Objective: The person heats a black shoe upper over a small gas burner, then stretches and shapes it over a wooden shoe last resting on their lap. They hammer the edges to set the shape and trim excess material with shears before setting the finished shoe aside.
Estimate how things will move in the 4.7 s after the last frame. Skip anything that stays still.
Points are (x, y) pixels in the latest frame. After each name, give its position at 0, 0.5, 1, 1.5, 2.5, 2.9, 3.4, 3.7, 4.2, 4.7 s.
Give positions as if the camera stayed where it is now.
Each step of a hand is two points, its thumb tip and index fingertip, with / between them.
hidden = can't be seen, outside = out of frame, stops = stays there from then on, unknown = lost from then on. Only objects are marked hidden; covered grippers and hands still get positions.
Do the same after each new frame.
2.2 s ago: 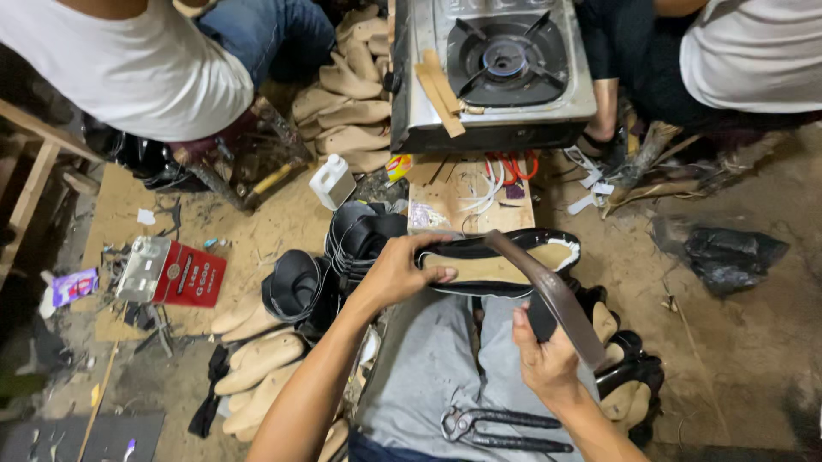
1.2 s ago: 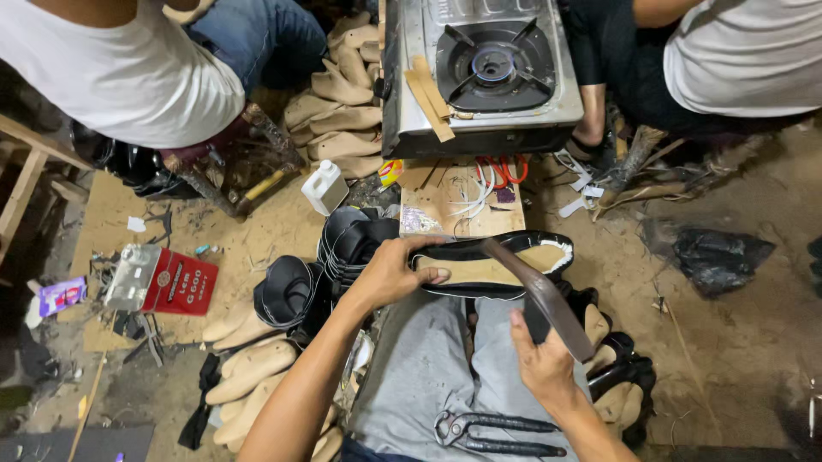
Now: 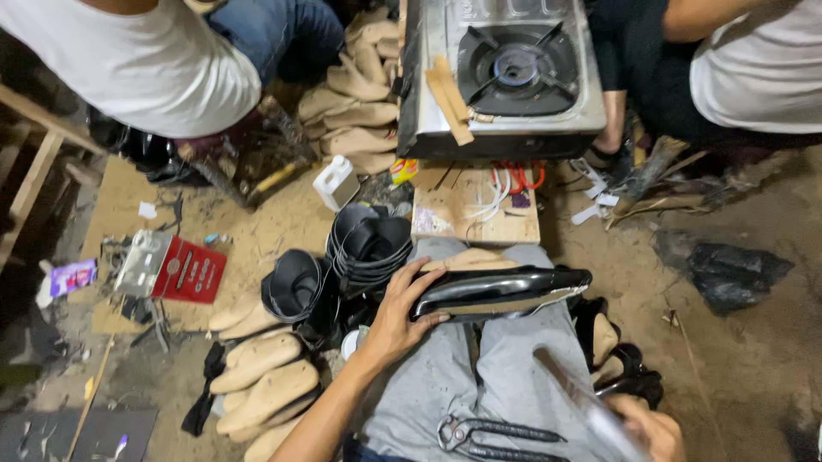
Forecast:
black shoe on a wooden last: (498, 290) (477, 290) (498, 277) (490, 282) (490, 273) (497, 264) (510, 264) (518, 263) (522, 263) (489, 282)
black-handled cobbler's hammer: (593, 411) (540, 456) outside stops
black metal pincers: (485, 438) (485, 438) (452, 446) (517, 357) (493, 317) (499, 308) (526, 292) (541, 290) (522, 334) (491, 345)
left hand: (447, 323)/(441, 270) (463, 329)/(439, 244) (501, 300)/(502, 266) (470, 300)/(471, 274) (459, 299)/(471, 265) (487, 279)/(483, 254) (504, 280)/(506, 242) (513, 275)/(518, 237) (525, 265)/(511, 248) (446, 327)/(463, 275)
right hand: (604, 415)/(607, 410) (554, 418)/(565, 417) (458, 453)/(463, 426) (498, 361)/(504, 358) (488, 332)/(500, 328) (498, 335)/(509, 326) (528, 320)/(538, 309) (548, 325)/(555, 309) (523, 358)/(529, 346) (475, 365)/(462, 354)

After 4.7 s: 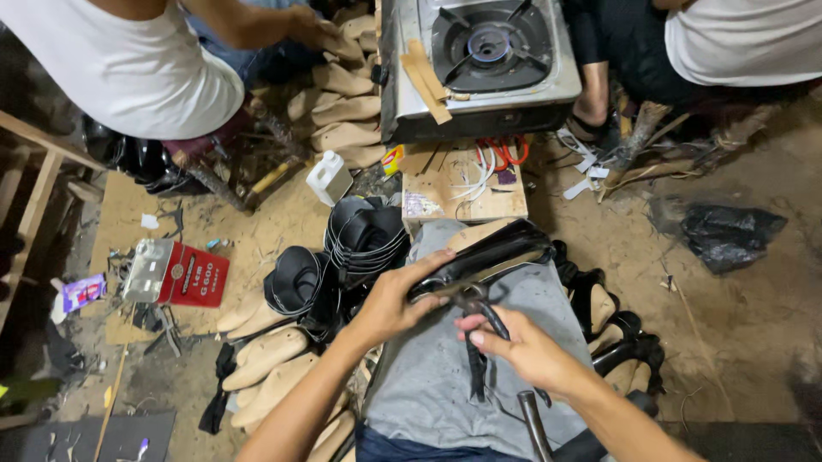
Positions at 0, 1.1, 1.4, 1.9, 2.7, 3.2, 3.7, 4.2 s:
black shoe on a wooden last: (478, 257) (481, 253) (485, 252) (485, 254) (487, 251) (488, 247) (492, 247) (511, 271)
black-handled cobbler's hammer: (538, 434) (538, 434) (538, 434) (538, 434) (538, 434) (538, 434) (538, 434) (613, 368)
black metal pincers: (488, 321) (469, 306) (476, 297) (479, 297) (481, 293) (468, 327) (459, 431) (459, 431)
left hand: (440, 304)/(451, 252) (443, 282)/(455, 243) (449, 280)/(458, 249) (454, 279)/(458, 244) (461, 271)/(464, 237) (468, 266)/(468, 232) (475, 276)/(468, 235) (473, 296)/(474, 265)
right hand: (472, 339)/(459, 330) (485, 316)/(483, 308) (495, 325)/(499, 314) (493, 320)/(499, 311) (484, 310)/(495, 298) (470, 359)/(476, 348) (583, 415)/(583, 395) (590, 392)/(589, 358)

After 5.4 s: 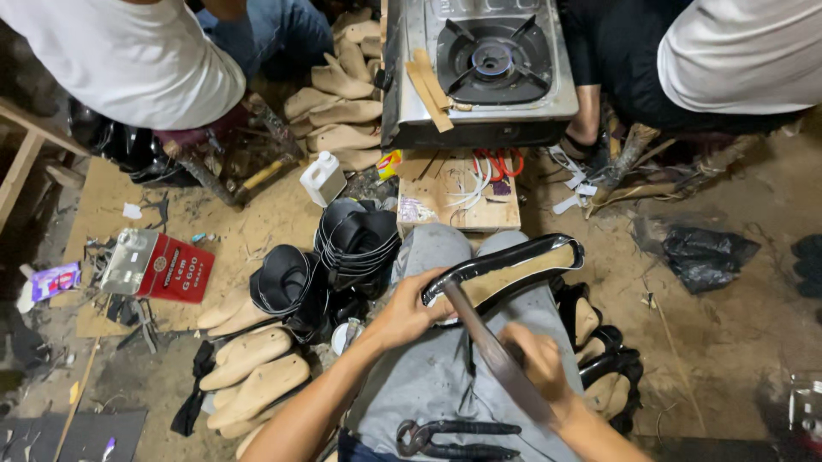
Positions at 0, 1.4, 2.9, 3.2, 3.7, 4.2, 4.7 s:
black shoe on a wooden last: (503, 275) (494, 274) (497, 275) (501, 304) (419, 252) (450, 252) (468, 343)
black-handled cobbler's hammer: (498, 357) (612, 285) (500, 426) (498, 412) stops
left hand: (457, 306)/(458, 275) (457, 303)/(457, 274) (428, 295)/(456, 259) (423, 306)/(456, 284) (383, 241)/(452, 255) (413, 241)/(470, 255) (436, 301)/(451, 311)
right hand: (481, 352)/(496, 329) (571, 288)/(581, 283) (549, 410)/(568, 410) (562, 302)/(568, 277) (485, 318)/(475, 308) (493, 316)/(497, 301) (472, 373)/(502, 290)

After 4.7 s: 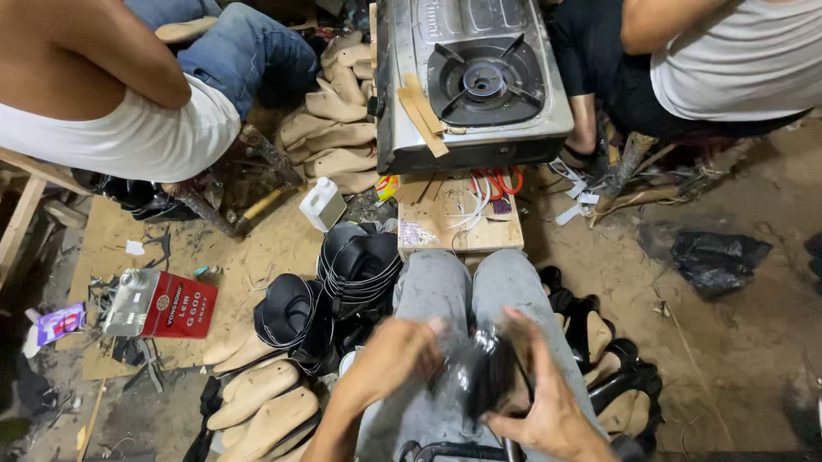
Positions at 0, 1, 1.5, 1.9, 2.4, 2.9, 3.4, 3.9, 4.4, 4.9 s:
black shoe on a wooden last: (479, 372) (480, 370) (500, 377) (482, 365) (530, 219) (514, 59) (507, 60) (519, 55) (508, 58) (509, 102)
left hand: (443, 330)/(459, 336) (488, 320)/(474, 264) (508, 360)/(498, 296) (479, 325)/(458, 266) (465, 281)/(450, 246) (469, 281)/(461, 253) (471, 280)/(464, 254) (469, 280)/(462, 254) (468, 281)/(461, 255) (459, 278)/(453, 255)
right hand: (485, 405)/(510, 317) (484, 401)/(471, 367) (510, 344)/(503, 290) (523, 348)/(512, 285) (570, 228)/(512, 219) (506, 106)/(543, 54) (541, 84)/(527, 38) (500, 83)/(537, 63) (524, 100)/(529, 42) (529, 77)/(489, 111)

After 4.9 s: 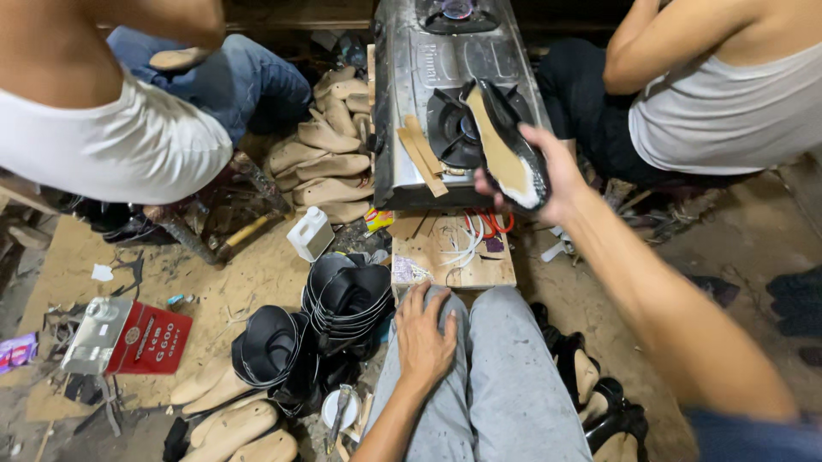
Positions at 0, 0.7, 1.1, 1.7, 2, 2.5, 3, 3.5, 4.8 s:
black shoe on a wooden last: (505, 148) (493, 381) (492, 387) (480, 336) (457, 348) (455, 356) (454, 358) (503, 307) (524, 317)
black metal pincers: outside outside outside outside outside outside outside outside (587, 354)
left hand: (452, 315)/(446, 292) (506, 366)/(471, 293) (514, 387)/(487, 310) (509, 358)/(509, 306) (514, 370)/(531, 338) (513, 376)/(529, 349) (513, 374)/(509, 312) (507, 336)/(484, 291) (522, 321)/(515, 283)
right hand: (525, 126)/(485, 154) (520, 361)/(527, 299) (500, 359)/(489, 310) (550, 319)/(520, 307) (547, 327)/(514, 314) (540, 339)/(513, 323) (526, 342)/(510, 322) (504, 338)/(533, 279) (545, 357)/(563, 347)

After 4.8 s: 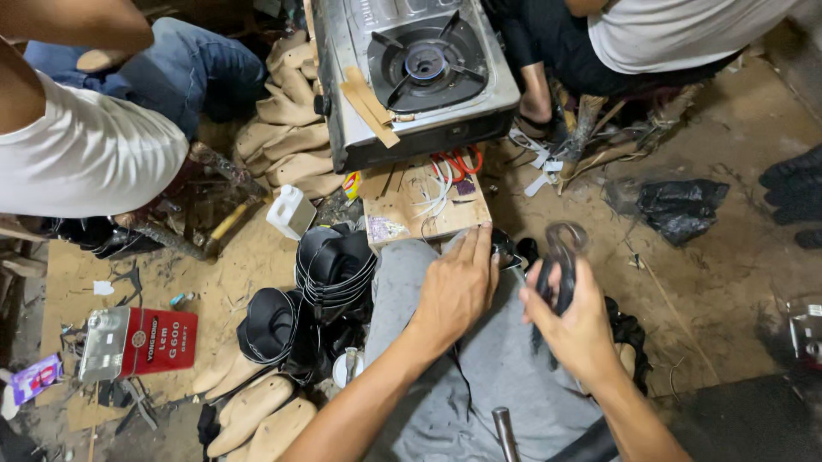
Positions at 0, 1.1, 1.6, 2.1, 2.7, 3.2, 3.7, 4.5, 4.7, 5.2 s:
black shoe on a wooden last: (498, 253) (460, 323) (455, 323) (455, 329) (451, 336) (456, 342) (444, 323) stops
black-handled cobbler's hammer: (507, 438) (507, 438) (507, 438) (507, 438) (507, 438) (507, 438) (701, 268) (580, 318) (525, 291) (529, 281)
black metal pincers: (557, 276) (515, 275) (510, 272) (512, 274) (496, 307) (461, 448) stops
left hand: (497, 257)/(485, 220) (481, 257)/(493, 227) (481, 257)/(494, 230) (483, 258)/(495, 239) (482, 262)/(487, 247) (485, 309)/(470, 242) (482, 289)/(482, 249) stops
right hand: (523, 287)/(539, 274) (527, 301)/(540, 288) (512, 298)/(532, 288) (511, 292)/(528, 287) (492, 335)/(500, 326) (565, 447)/(553, 419) (655, 352)/(628, 328) (543, 332)/(547, 320) (515, 313)/(527, 307) (521, 306)/(532, 306)

